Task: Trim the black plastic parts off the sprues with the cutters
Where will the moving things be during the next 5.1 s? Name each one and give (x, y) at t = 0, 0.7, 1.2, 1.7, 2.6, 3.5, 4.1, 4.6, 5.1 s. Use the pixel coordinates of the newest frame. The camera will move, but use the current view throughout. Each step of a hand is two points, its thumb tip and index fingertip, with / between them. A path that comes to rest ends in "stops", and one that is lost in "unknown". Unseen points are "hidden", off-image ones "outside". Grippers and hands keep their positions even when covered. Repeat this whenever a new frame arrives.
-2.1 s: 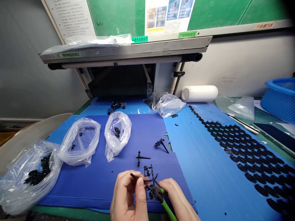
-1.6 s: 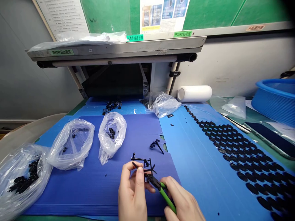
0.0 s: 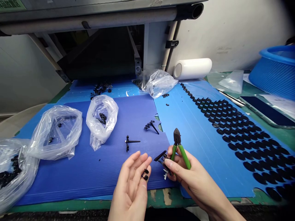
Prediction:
green-handled cutters: (178, 148) (185, 148) (183, 150) (182, 151) hidden (160, 124) (158, 146) hidden hidden
black sprue with small parts: (164, 163) (168, 163) (167, 166) (167, 167) (134, 165) hidden hidden hidden hidden
small black plastic parts: (146, 174) (146, 170) (146, 172) (140, 168) hidden hidden hidden hidden hidden
clear plastic bag of black parts: (101, 120) (101, 120) (101, 120) (101, 120) (101, 120) (94, 126) (87, 137) stops
left hand: (147, 171)/(140, 154) (144, 169)/(146, 161) (142, 170)/(147, 162) (142, 166)/(141, 160) (121, 158)/(125, 160) (98, 149)/(105, 136) (130, 144)/(136, 138) (99, 93)/(99, 95) (107, 77)/(107, 74)

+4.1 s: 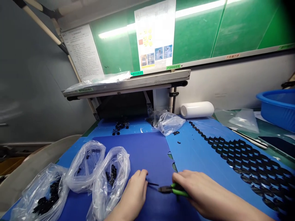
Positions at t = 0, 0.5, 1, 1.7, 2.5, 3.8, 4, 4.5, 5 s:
green-handled cutters: (174, 190) hidden hidden hidden hidden (177, 150) stops
black sprue with two discs: hidden hidden hidden (126, 124) (155, 138) (155, 141) (155, 142) (151, 138) (148, 135)
black sprue with two discs: hidden hidden hidden hidden hidden (123, 125) (126, 125) (138, 150) (138, 150)
black sprue with two discs: hidden hidden hidden (116, 121) (147, 157) hidden hidden hidden hidden
left hand: (146, 181)/(151, 176) (122, 133)/(122, 133) (126, 118)/(126, 115) (115, 119)/(115, 118) (138, 157)/(145, 157) (126, 127)/(126, 124) (128, 127)/(127, 125) (131, 139)/(132, 137) (128, 122)/(128, 121)

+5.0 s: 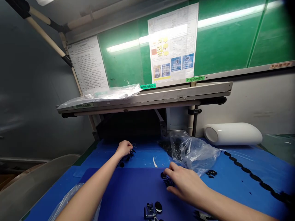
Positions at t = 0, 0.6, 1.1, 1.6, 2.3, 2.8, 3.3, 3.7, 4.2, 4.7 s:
black sprue with two discs: (166, 179) (184, 181) stops
black sprue with two discs: (131, 152) (161, 194) (163, 195) (165, 196) (162, 196) (164, 203) (172, 217) stops
black sprue with two discs: hidden hidden hidden (135, 144) (149, 152) (154, 169) (162, 170) (160, 172) (161, 178) (170, 186)
black sprue with two discs: hidden hidden hidden hidden hidden hidden (142, 170) (136, 177) (133, 178) (137, 176)
left hand: (135, 149)/(134, 147) (153, 157)/(151, 156) unknown
right hand: (174, 187)/(167, 179) (195, 184)/(190, 184) unknown

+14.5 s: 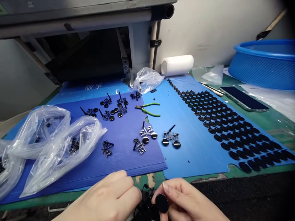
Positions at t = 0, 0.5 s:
black sprue with two discs: (151, 201) (150, 207)
right hand: (159, 180)/(156, 205) (156, 186)/(153, 209)

